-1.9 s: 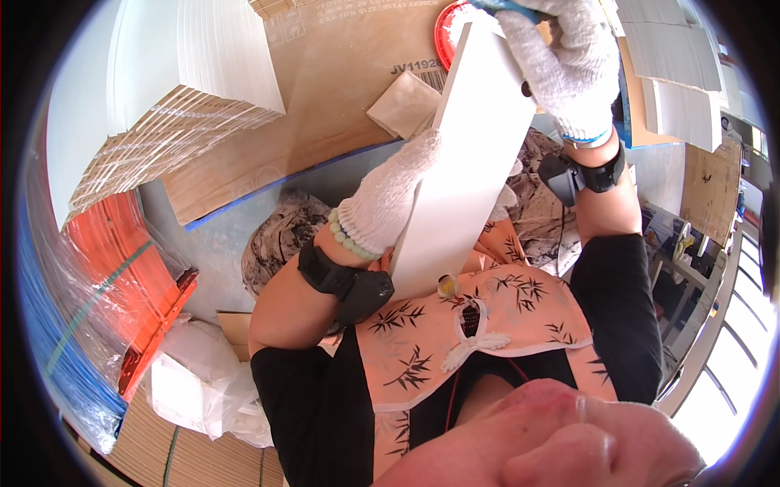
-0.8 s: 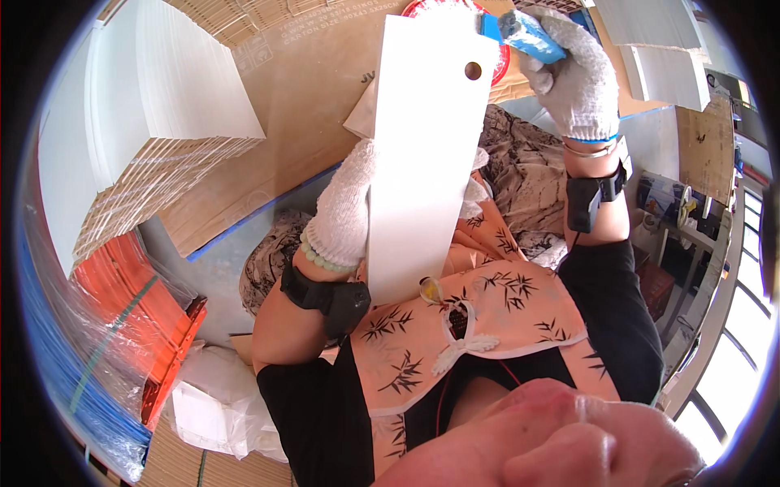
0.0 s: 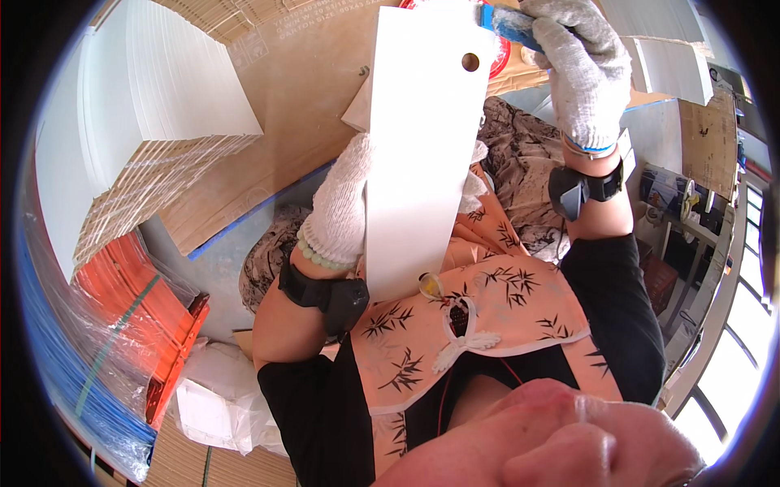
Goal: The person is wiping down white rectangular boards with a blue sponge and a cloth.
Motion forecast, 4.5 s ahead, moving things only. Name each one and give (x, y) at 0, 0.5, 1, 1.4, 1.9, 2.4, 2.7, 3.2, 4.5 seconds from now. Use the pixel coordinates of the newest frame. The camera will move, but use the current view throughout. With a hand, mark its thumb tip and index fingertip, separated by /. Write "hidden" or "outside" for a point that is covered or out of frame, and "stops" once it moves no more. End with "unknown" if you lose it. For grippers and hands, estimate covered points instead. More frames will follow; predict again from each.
white rectangular board with holes: (422, 146) (337, 100) (331, 111) (341, 112) (345, 117) (350, 119) (352, 118) (358, 124) (378, 127)
blue sponge: (517, 27) (475, 38) (479, 96) (479, 96) (467, 104) (463, 100) (460, 100) (415, 127) (407, 131)
left hand: (373, 130)/(441, 126) (259, 44)/(322, 3) (203, 89)/(256, 6) (222, 68)/(274, 6) (223, 70)/(277, 7) (218, 68)/(277, 5) (214, 68)/(274, 7) (206, 83)/(249, 16) (271, 53)/(242, 16)
right hand: (542, 25)/(535, 13) (502, 22)/(490, 19) (511, 95)/(503, 78) (505, 101)/(499, 84) (498, 112)/(494, 95) (485, 113)/(485, 93) (481, 116)/(485, 94) (437, 145)/(436, 125) (423, 148)/(415, 129)

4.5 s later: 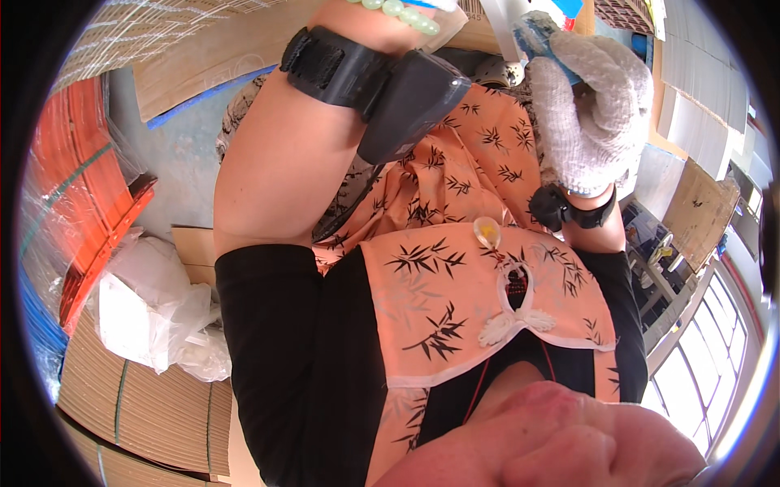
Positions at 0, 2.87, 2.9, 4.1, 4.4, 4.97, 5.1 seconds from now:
white rectangular board with holes: (502, 17) (522, 21) (522, 20) (517, 18) (516, 16) (508, 9) (497, 10)
blue sponge: (539, 39) (566, 50) (566, 50) (553, 55) (573, 53) (549, 59) (556, 41)
right hand: (538, 65)/(558, 42) (589, 77)/(595, 55) (589, 77)/(594, 55) (595, 76)/(584, 42) (620, 72)/(603, 43) (588, 62)/(572, 38) (591, 47)/(574, 22)

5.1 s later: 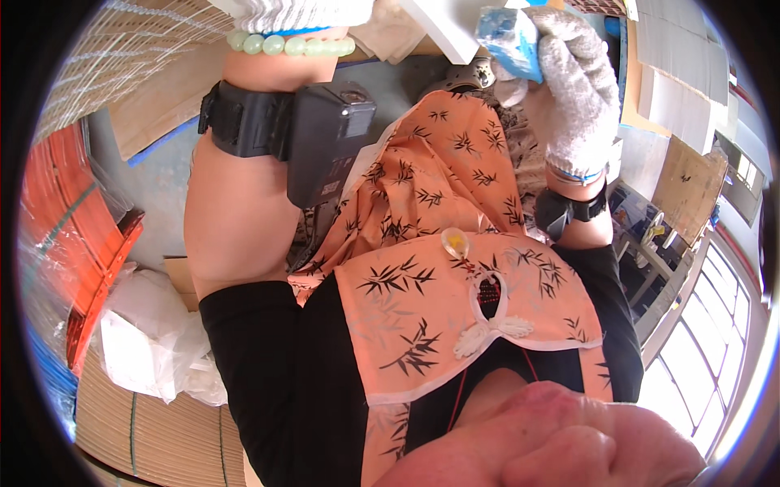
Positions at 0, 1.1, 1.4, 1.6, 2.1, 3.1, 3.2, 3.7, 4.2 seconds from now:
white rectangular board with holes: (446, 17) (468, 12) (470, 17) (467, 18) (468, 16) outside outside outside outside
blue sponge: (509, 41) (528, 36) (519, 33) (515, 31) (514, 33) (514, 121) (609, 220) (657, 346) hidden
right hand: (547, 43)/(527, 18) (570, 26)/(560, 25) (556, 31)/(553, 31) (547, 32)/(547, 32) (540, 40)/(549, 38) (546, 121)/(525, 88) (621, 222)/(615, 180) (686, 320)/(720, 288) (725, 247)/(759, 198)

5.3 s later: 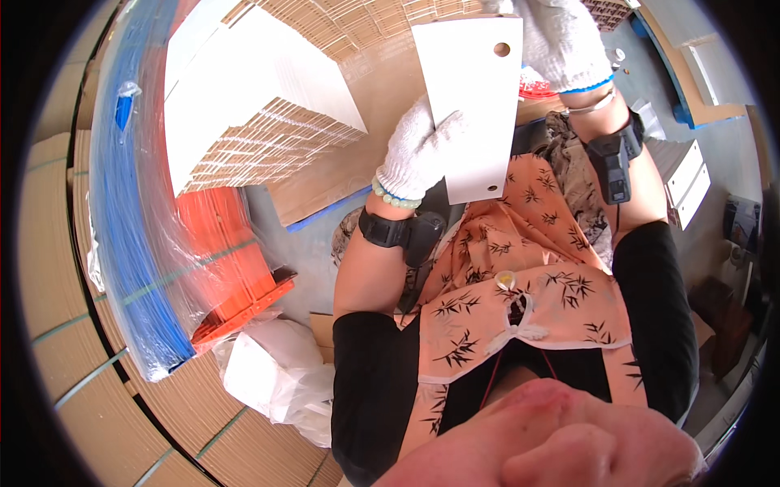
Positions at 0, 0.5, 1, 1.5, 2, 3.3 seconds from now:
white rectangular board with holes: (473, 107) (490, 110) (457, 121) (419, 105) (388, 104) (364, 113)
blue sponge: hidden (465, 0) (446, 3) hidden hidden (502, 86)
left hand: (460, 113)/(468, 90) (477, 93)/(494, 88) (415, 95)/(431, 87) (357, 54)/(389, 13) (292, 74)/(335, 30) (266, 121)/(317, 80)
right hand: outside outside outside outside (540, 8)/(518, 8) (510, 66)/(498, 58)

